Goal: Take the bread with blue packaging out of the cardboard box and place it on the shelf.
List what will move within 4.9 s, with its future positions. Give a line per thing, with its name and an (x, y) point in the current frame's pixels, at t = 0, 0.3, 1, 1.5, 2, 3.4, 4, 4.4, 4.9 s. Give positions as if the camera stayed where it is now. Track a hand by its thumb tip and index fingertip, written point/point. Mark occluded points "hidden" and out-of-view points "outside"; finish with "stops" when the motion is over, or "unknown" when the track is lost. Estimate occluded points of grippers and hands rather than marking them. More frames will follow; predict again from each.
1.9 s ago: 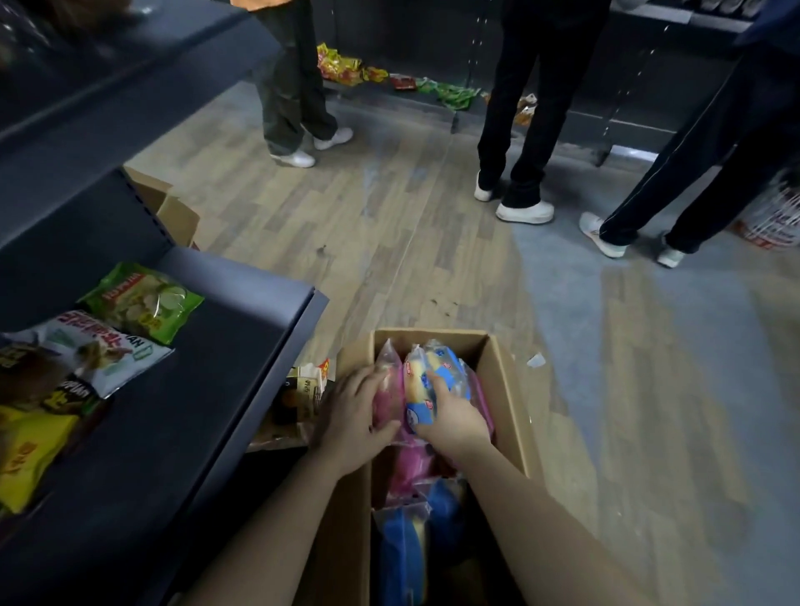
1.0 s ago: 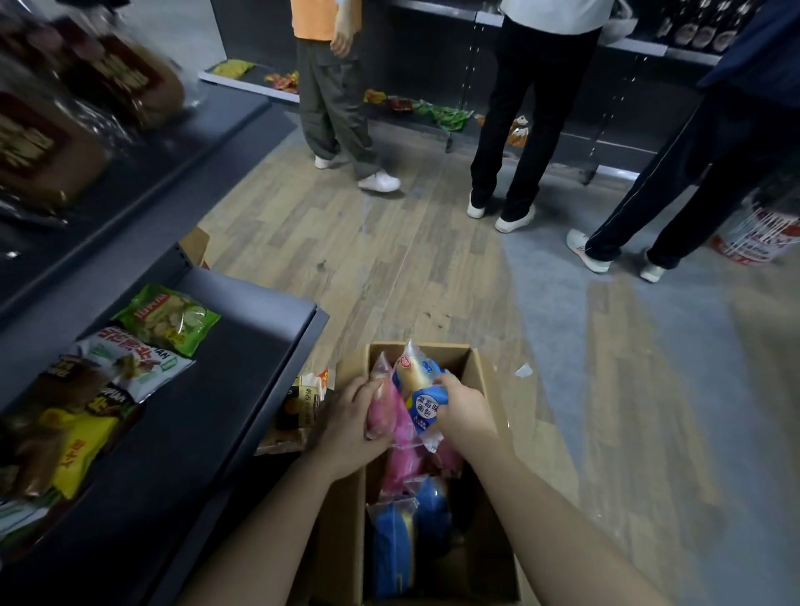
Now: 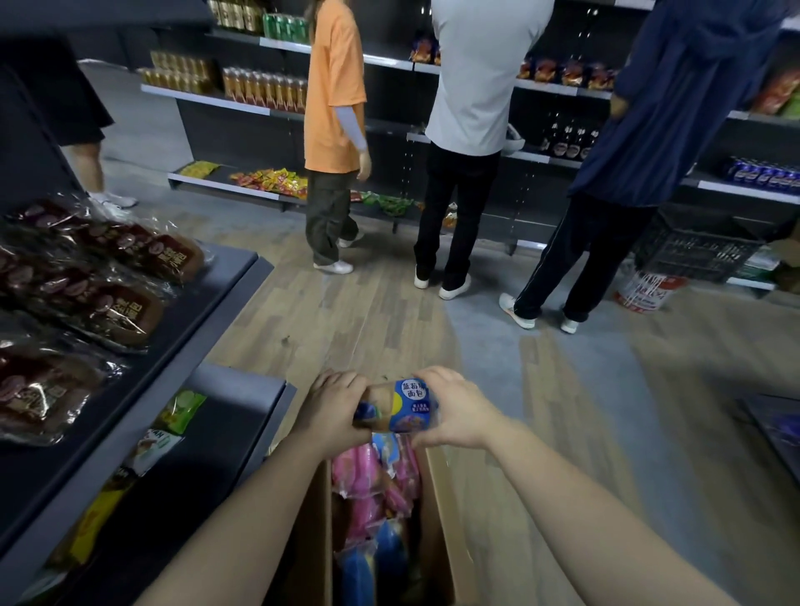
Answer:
blue-wrapped bread pack: (395, 406) (396, 399) (347, 456) outside hidden hidden hidden hidden hidden
left hand: (368, 429)/(365, 395) (373, 424)/(368, 383) (331, 521)/(305, 441) outside unknown
right hand: (408, 443)/(413, 374) (425, 427)/(417, 368) (398, 491)/(375, 414) outside unknown

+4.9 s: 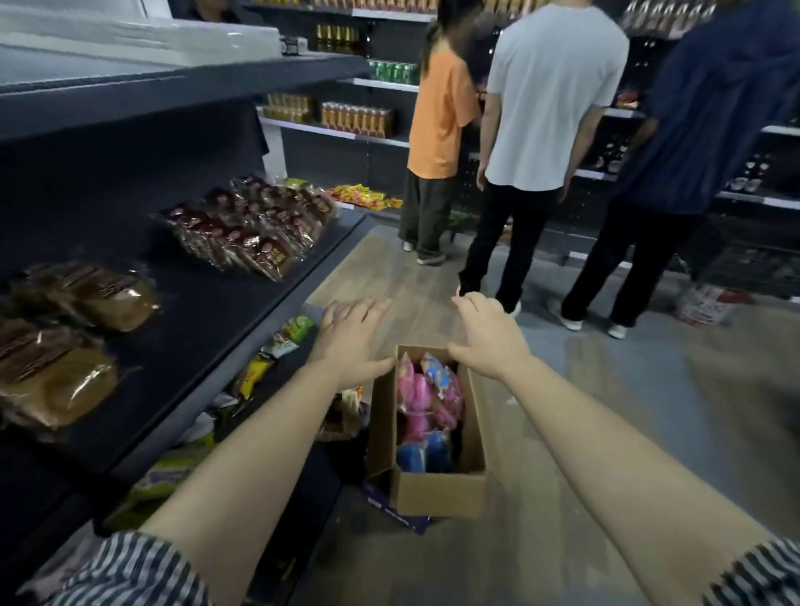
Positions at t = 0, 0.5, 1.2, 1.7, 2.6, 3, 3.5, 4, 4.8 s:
blue-wrapped bread pack: (435, 374) (435, 374) (435, 374) (435, 374) (438, 365) (434, 371) (436, 367) (458, 342) (472, 320)
left hand: (399, 354)/(387, 294) (425, 356)/(419, 297) (432, 358)/(424, 319) (433, 368)/(421, 341) (428, 380)/(419, 355) (429, 378)/(423, 355) (423, 376)/(418, 354) (435, 355)/(430, 328) (452, 331)/(456, 306)
right hand: (448, 344)/(455, 301) (488, 348)/(496, 311) (494, 355)/(498, 322) (481, 369)/(486, 343) (438, 372)/(447, 366) (430, 380)/(442, 368) (436, 371)/(444, 365) (464, 338)/(468, 330) (486, 324)/(483, 297)

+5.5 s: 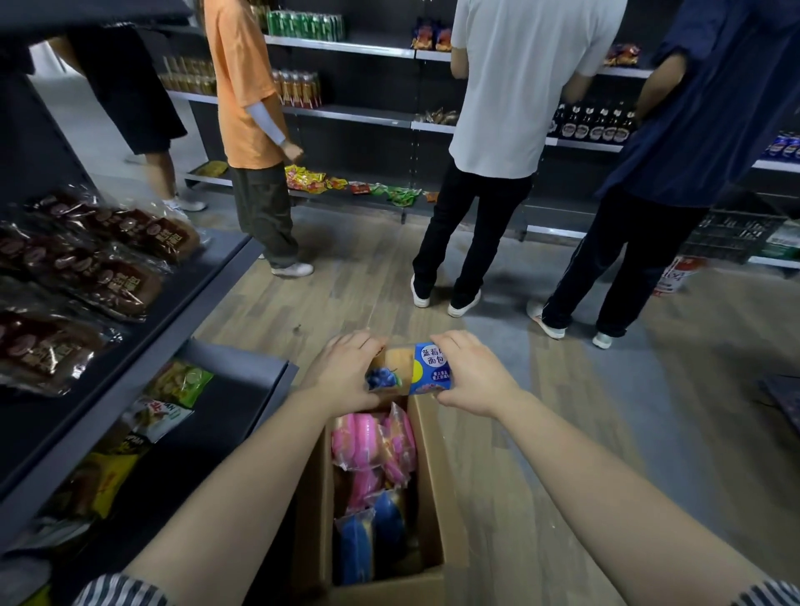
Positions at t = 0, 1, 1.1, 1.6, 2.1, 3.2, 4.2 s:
blue-wrapped bread pack: (409, 370) (206, 536) (143, 577) outside hidden hidden hidden
left hand: (380, 395)/(385, 337) outside/(142, 502) outside/(68, 541) outside unknown
right hand: (435, 394)/(431, 335) (273, 546)/(243, 450) (217, 583)/(184, 476) outside unknown

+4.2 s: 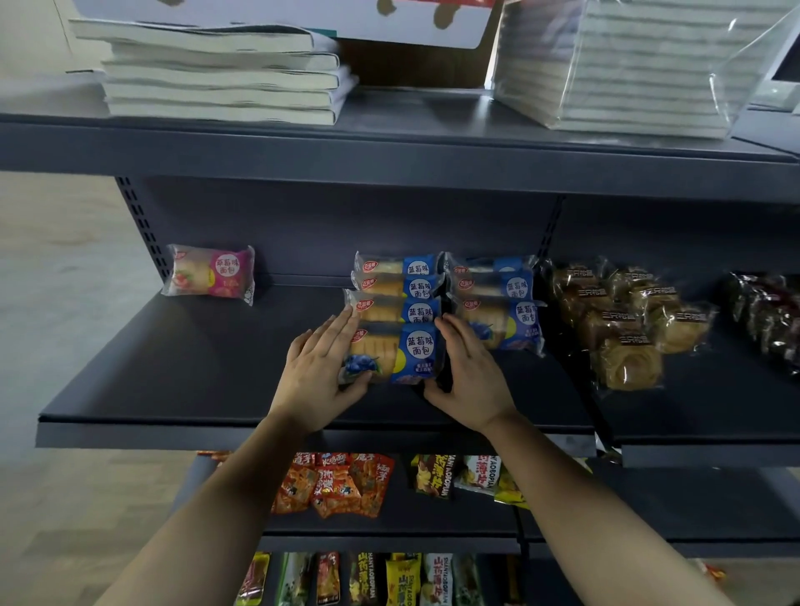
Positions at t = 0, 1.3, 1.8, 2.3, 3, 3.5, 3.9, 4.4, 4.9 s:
left hand: (370, 374)/(354, 311) (583, 396)/(573, 317) outside outside outside outside outside outside outside
right hand: (424, 380)/(440, 318) (627, 416)/(651, 367) outside outside outside outside outside outside outside

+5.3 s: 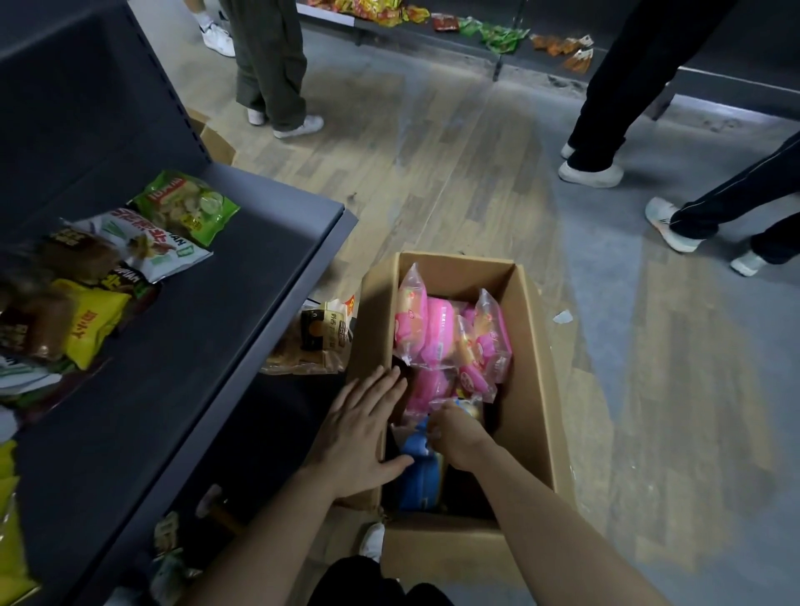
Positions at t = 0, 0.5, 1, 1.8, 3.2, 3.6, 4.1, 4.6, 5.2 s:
blue-wrapped bread pack: (420, 465) (442, 436) (473, 363) (547, 275) (551, 211) (570, 196) (563, 204) (534, 230) hidden
left hand: (415, 455)/(405, 376) (425, 448)/(412, 350) (483, 426)/(440, 303) (565, 271)/(510, 310) (575, 191)/(540, 222) (589, 126)/(506, 202) (498, 259)/(538, 124) (458, 298)/(481, 100) unknown
right hand: (435, 428)/(432, 415) (457, 398)/(453, 398) (525, 333)/(527, 334) (649, 325)/(626, 154) (605, 268)/(644, 162) (629, 256)/(633, 208) (634, 250)/(612, 142) (625, 304)/(605, 144) unknown

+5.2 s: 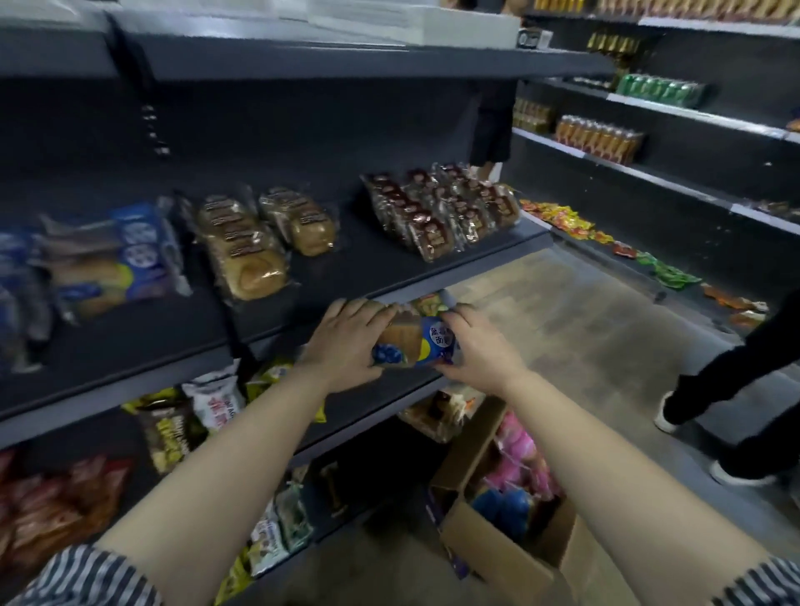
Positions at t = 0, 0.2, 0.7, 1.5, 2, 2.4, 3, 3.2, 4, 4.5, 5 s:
blue-wrapped bread pack: (411, 339) (326, 337) (171, 331) (118, 301) (121, 296) (116, 301) (95, 307) (95, 307) hidden hidden hidden
left hand: (386, 365)/(396, 299) (299, 365)/(292, 293) (130, 378)/(105, 308) (78, 328)/(47, 261) (66, 321)/(49, 261) (85, 330)/(41, 255) (210, 310)/(178, 236) (305, 312)/(289, 236) (545, 410)/(558, 337) (559, 433)/(572, 363) (540, 457)/(551, 391)
right hand: (433, 366)/(440, 314) (344, 358)/(345, 300) (204, 346)/(192, 288) (156, 315)/(137, 260) (158, 313)/(139, 254) (152, 323)/(136, 252) (235, 311)/(244, 240) (330, 321)/(350, 255) (585, 424)/(641, 372) (598, 454)/(640, 405) (578, 478)/(603, 434)

